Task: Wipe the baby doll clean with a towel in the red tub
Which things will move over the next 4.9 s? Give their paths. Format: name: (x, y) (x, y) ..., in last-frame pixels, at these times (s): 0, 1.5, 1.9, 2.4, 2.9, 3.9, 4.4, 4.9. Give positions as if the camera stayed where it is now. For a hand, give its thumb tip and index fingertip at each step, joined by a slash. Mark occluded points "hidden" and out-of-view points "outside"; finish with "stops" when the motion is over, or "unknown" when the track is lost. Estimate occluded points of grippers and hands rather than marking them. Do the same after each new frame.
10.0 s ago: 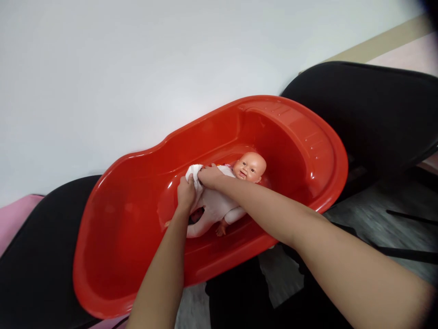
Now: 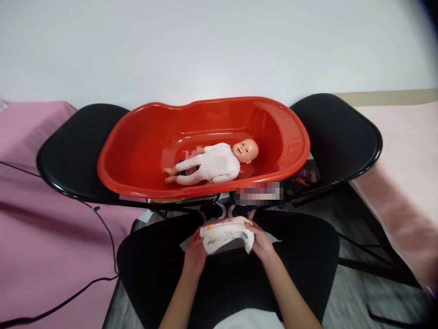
small pale pink towel: (227, 235) (225, 240) (226, 239) (210, 248) (216, 254) (229, 228) (230, 233) (228, 235)
left hand: (204, 237)/(201, 226) (211, 241)/(205, 246) (210, 241)/(205, 254) (198, 251)/(198, 263) (208, 252)/(220, 256) (221, 230)/(221, 224) (222, 229)/(216, 216) (221, 228)/(218, 230)
right hand: (244, 225)/(243, 217) (243, 231)/(248, 237) (250, 228)/(258, 237) (253, 222)/(258, 228) (235, 236)/(232, 220) (240, 222)/(233, 220) (237, 228)/(232, 222) (238, 226)/(233, 223)

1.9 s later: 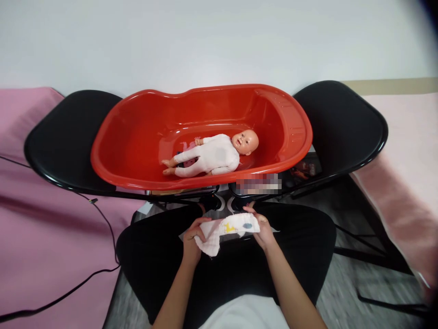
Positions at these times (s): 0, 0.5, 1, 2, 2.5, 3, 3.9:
small pale pink towel: (224, 229) (209, 239) (215, 244) (228, 220) (229, 224) (227, 226) (240, 214)
left hand: (208, 232)/(204, 244) (197, 241)/(197, 253) (206, 242)/(219, 246) (220, 221)/(220, 215) (221, 220)/(215, 208) (220, 219)/(217, 221) (246, 236)/(243, 217)
right hand: (249, 219)/(257, 228) (252, 214)/(256, 219) (234, 227)/(231, 211) (239, 213)/(231, 211) (236, 219)/(231, 214) (236, 217)/(231, 215) (241, 215)/(235, 208)

